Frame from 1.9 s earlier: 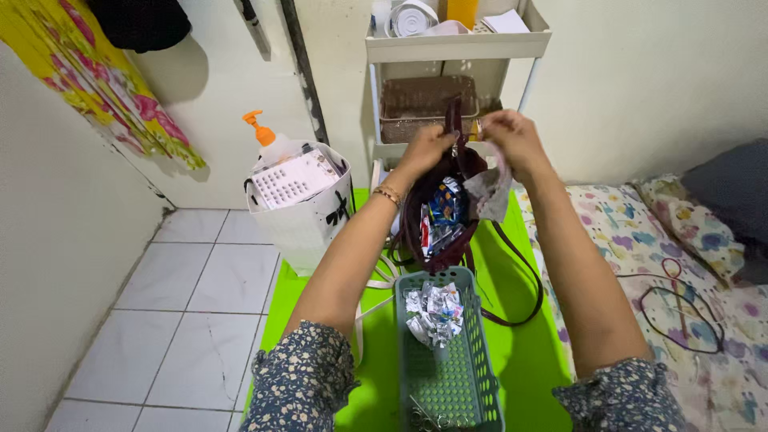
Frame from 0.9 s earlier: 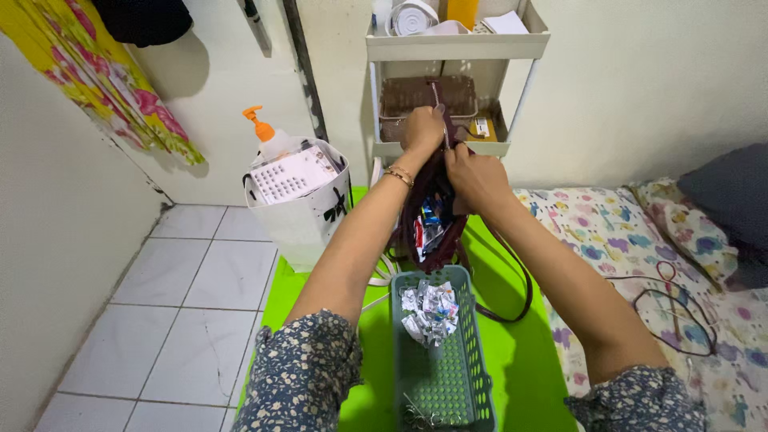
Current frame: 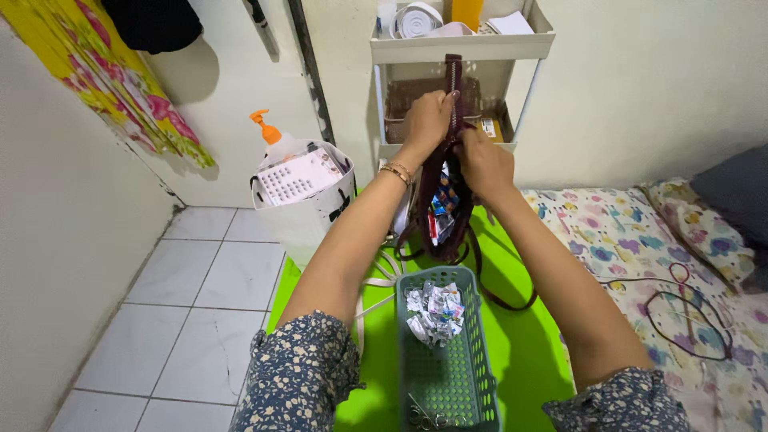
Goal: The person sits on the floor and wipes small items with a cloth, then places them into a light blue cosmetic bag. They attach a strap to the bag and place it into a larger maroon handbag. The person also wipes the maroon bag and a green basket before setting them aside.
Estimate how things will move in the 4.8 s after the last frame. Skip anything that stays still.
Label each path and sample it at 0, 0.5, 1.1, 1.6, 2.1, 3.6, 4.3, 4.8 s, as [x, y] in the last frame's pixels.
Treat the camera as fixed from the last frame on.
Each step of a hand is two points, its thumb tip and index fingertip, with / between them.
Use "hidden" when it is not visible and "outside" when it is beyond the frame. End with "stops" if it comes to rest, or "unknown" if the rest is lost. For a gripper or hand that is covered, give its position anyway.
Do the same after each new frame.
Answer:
maroon handbag: [445, 194] [443, 186] [443, 207] [450, 213] [450, 205] [439, 208] [467, 218] [443, 207]
pink-grey cloth: hidden hidden hidden [512, 281] [533, 282] [477, 151] [504, 110] [482, 120]
left hand: [457, 91]/[444, 112] [425, 94]/[423, 106] [453, 134]/[448, 136] [468, 197]/[458, 188] [428, 234]/[410, 233] [454, 231]/[450, 225] [402, 215]/[364, 185] [402, 222]/[378, 192]
right hand: [455, 147]/[464, 136] [444, 215]/[448, 212] [457, 239]/[455, 230] [511, 254]/[536, 244] [535, 264]/[549, 270] [444, 96]/[453, 85] [498, 41]/[497, 57] [455, 57]/[459, 62]

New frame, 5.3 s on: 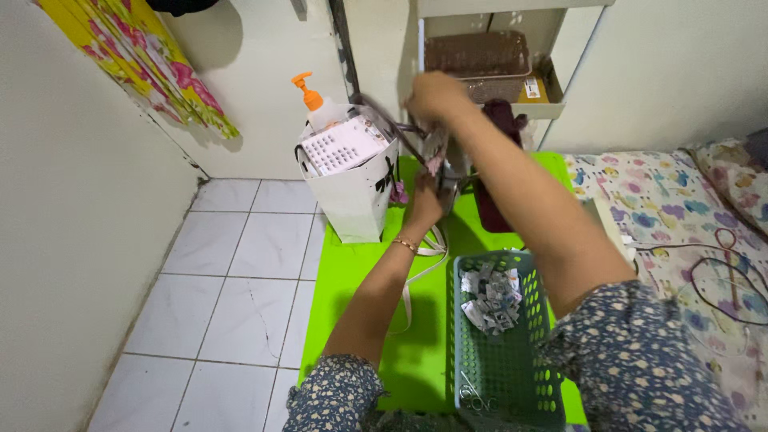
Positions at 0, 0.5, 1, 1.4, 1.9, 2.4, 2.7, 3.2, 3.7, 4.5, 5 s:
maroon handbag: [502, 162] [507, 170] [504, 171] [497, 174] [496, 190] stops
pink-grey cloth: [439, 156] [459, 199] [464, 197] [459, 208] [513, 275] [458, 309] [494, 184] [544, 282] [581, 309] [504, 332] [540, 333]
light blue cosmetic bag with white straps: [444, 182] [438, 166] [438, 166] [438, 166] [432, 183] stops
green plastic basket: [504, 338] [504, 338] [504, 338] [504, 338] [504, 338] [504, 338] [504, 338] [416, 285] [398, 262] [431, 268] [459, 274]
left hand: [449, 188]/[432, 165] [390, 198]/[386, 181] [363, 223]/[341, 200] [372, 215]/[346, 193] [390, 309]/[390, 287] [407, 231]/[435, 229] [436, 268]/[426, 251] [399, 260]/[407, 253] [404, 237]/[411, 232] [381, 306]/[363, 270] [406, 301]/[382, 271]
right hand: [407, 102]/[421, 103] [415, 184]/[420, 178] [403, 215]/[406, 208] [398, 220]/[403, 212] [459, 212]/[466, 203] [427, 257]/[416, 231] [462, 111]/[491, 92] [511, 237]/[518, 241] [522, 272]/[523, 269] [484, 287]/[501, 266] [529, 266]/[545, 250]

